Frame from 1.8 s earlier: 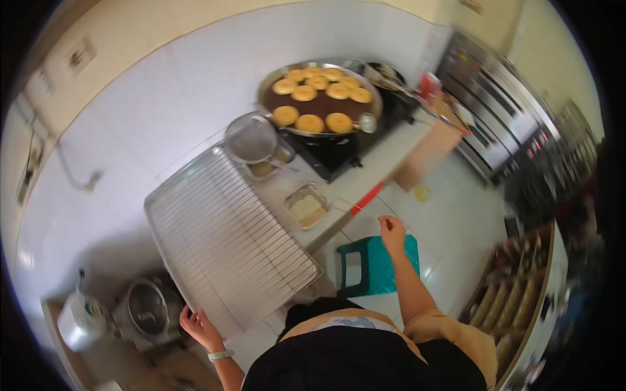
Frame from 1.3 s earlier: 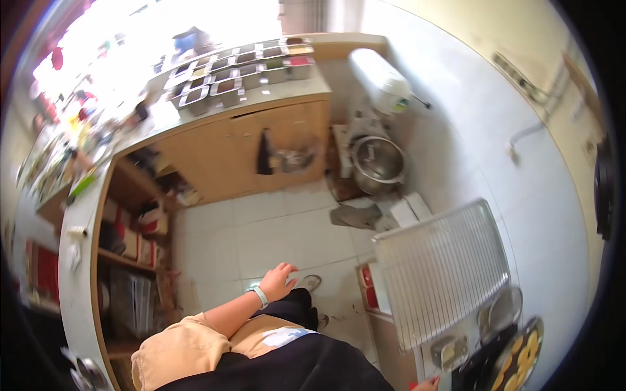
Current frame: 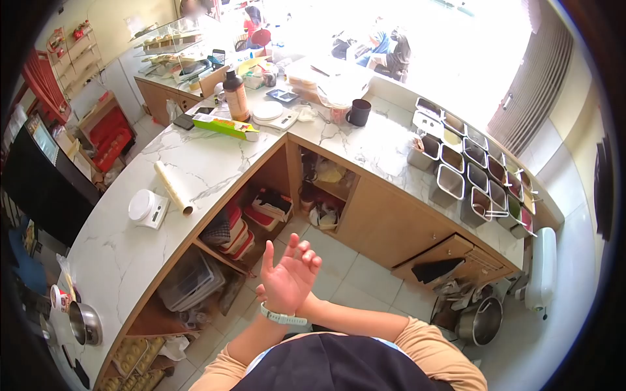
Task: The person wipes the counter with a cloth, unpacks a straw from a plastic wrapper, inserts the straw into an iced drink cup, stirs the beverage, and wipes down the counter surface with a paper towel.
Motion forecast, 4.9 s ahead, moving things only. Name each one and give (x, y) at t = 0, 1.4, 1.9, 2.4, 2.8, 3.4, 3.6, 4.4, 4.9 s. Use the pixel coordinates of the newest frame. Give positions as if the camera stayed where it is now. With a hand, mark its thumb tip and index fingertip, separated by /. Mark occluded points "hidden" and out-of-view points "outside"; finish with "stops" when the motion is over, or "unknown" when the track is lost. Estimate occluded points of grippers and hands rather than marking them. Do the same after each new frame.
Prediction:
plastic cup of iced drink: (335, 108) (336, 104) (271, 120) (224, 153) stops
clear plastic carrier bag: (335, 100) (332, 98) (272, 105) (220, 144) stops
white paper towel: (307, 114) (307, 114) (300, 110) (334, 139) (358, 147) (348, 121) (328, 110) (338, 128) (310, 127)
dark mug with red interior: (359, 112) (359, 112) (359, 112) (359, 112) (359, 112) (315, 109) (282, 119) (270, 134) (274, 138)
left hand: (267, 244)/(293, 238) (345, 116)/(324, 100) (284, 128)/(258, 119) (234, 151)/(208, 152) (322, 123)/(315, 117) (314, 113)/(312, 112) (282, 125)/(277, 124) (269, 140)/(264, 140) (270, 144)/(268, 145)
right hand: (261, 296)/(259, 281) (351, 137)/(353, 140) (307, 118)/(302, 108) (337, 143)/(334, 138) (359, 157)/(357, 147) (349, 131)/(349, 119) (329, 121)/(327, 112) (345, 141)/(338, 131) (357, 152)/(355, 140)

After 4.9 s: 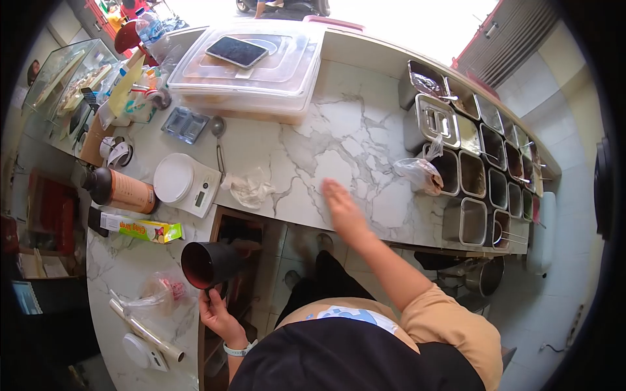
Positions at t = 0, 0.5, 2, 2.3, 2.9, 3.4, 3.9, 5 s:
white paper towel: (248, 189) (248, 194) (381, 126) (372, 213) (277, 195) (147, 221) (170, 237) hidden
dark mug with red interior: (208, 264) (220, 259) (213, 288) (236, 275) (238, 309) (198, 353) (178, 370) outside
green cling wrap box: (143, 229) (143, 229) (143, 229) (143, 229) (143, 229) (122, 231) (140, 245) outside
left hand: (212, 292)/(208, 282) (221, 289)/(217, 279) (218, 314)/(212, 306) (234, 307)/(233, 298) (241, 339)/(235, 334) (206, 377)/(201, 375) outside outside
right hand: (337, 207)/(327, 186) (260, 210)/(250, 191) (369, 142)/(382, 129) (369, 237)/(379, 216) (276, 223)/(275, 202) (149, 239)/(144, 215) (174, 252)/(171, 233) outside

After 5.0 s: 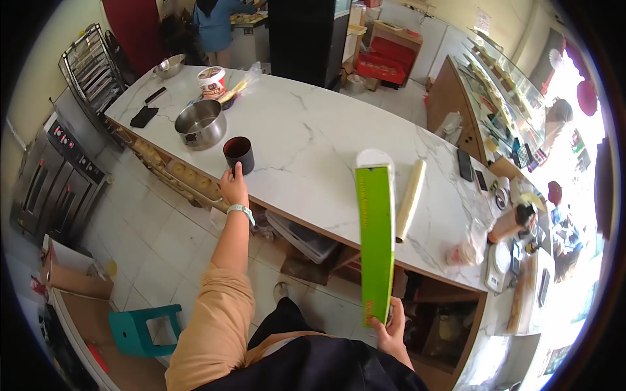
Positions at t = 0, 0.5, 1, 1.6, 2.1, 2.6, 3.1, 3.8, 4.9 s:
white paper towel: hidden hidden (347, 128) (206, 235) (86, 217) (62, 243) hidden hidden hidden
dark mug with red interior: (239, 155) (224, 139) stops
green cling wrap box: (376, 244) (248, 180) (182, 249) (119, 257) (85, 258) (69, 273) (61, 221) (57, 246) hidden
left hand: (238, 162)/(237, 170) (272, 205)/(257, 189) (210, 249)/(190, 243) (127, 272)/(116, 267) (72, 252)/(76, 250) (64, 264)/(66, 262) (60, 246)/(66, 245) (70, 251)/(76, 253) (91, 257)/(102, 276)
right hand: (371, 320)/(382, 301) (283, 233)/(292, 208) (343, 141)/(345, 129) (213, 232)/(204, 228) (88, 218)/(86, 214) (64, 243)/(63, 243) (58, 217)/(55, 216) (68, 239)/(68, 239) (79, 255)/(96, 259)

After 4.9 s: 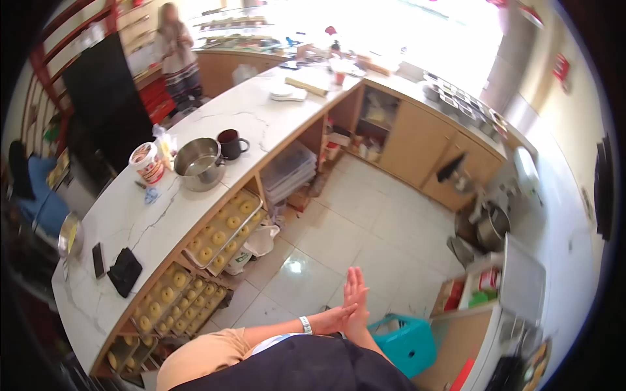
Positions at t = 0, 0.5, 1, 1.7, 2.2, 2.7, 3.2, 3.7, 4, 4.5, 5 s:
left hand: (353, 305)/(367, 308) (319, 180)/(332, 179) (348, 108)/(358, 119) (338, 58)/(335, 55) (339, 57)/(337, 55) (340, 59)/(339, 56) (339, 58)/(338, 55) (340, 55)/(340, 54) (341, 54)/(340, 53) (342, 42)/(336, 40) (339, 49)/(336, 49)
right hand: (367, 289)/(358, 268) (311, 182)/(308, 167) (352, 119)/(348, 118) (343, 54)/(341, 52) (341, 55)/(340, 54) (341, 58)/(341, 57) (340, 56)/(340, 57) (340, 56)/(341, 57) (341, 55)/(342, 55) (342, 55)/(341, 54) (348, 45)/(346, 45)

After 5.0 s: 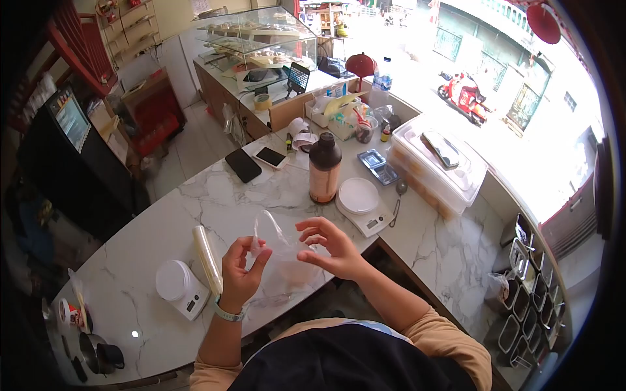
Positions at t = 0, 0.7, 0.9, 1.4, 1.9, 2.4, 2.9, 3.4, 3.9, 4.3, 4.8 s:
clear plastic carrier bag: (279, 249) (274, 267) (265, 278) (248, 265) (235, 266) (276, 257) (276, 263) (266, 261) (250, 254) (255, 261) (285, 270)
left hand: (268, 251)/(261, 244) (256, 256)/(249, 264) (259, 258)/(250, 268) (250, 249)/(262, 245) (257, 232)/(259, 221) (292, 289)/(288, 274) (294, 286)/(285, 284) (280, 283)/(261, 271) (255, 270)/(246, 260) (251, 252)/(248, 248) (280, 276)/(283, 256)
right hand: (301, 244)/(300, 233) (288, 272)/(286, 262) (281, 287)/(275, 279) (285, 260)/(284, 252) (297, 299)/(292, 298) (312, 280)/(297, 270) (306, 284)/(299, 249) (283, 272)/(283, 260) (267, 260)/(270, 254) (266, 244)/(268, 242) (309, 251)/(305, 248)

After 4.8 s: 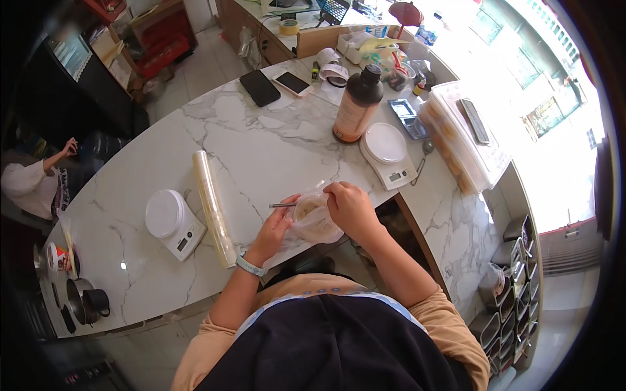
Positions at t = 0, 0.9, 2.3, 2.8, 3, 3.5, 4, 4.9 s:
clear plastic carrier bag: (317, 221) (322, 226) (346, 228) stops
black drinking straw: (284, 205) (284, 205) (311, 156) (357, 188) (370, 188) (354, 245) (327, 279) (238, 323)
left hand: (293, 220)/(299, 196) (303, 235)/(295, 228) (326, 223)/(300, 192) (330, 215)/(332, 221) (340, 226)/(339, 240) (342, 247)/(342, 262) (319, 285)/(324, 293) (268, 313)/(273, 301)
right hand: (331, 196)/(327, 191) (337, 232)/(340, 226) (295, 144)/(289, 139) (383, 136)/(364, 151) (377, 155)/(363, 185) (386, 174)/(381, 214) (361, 191)/(361, 223) (289, 314)/(289, 303)

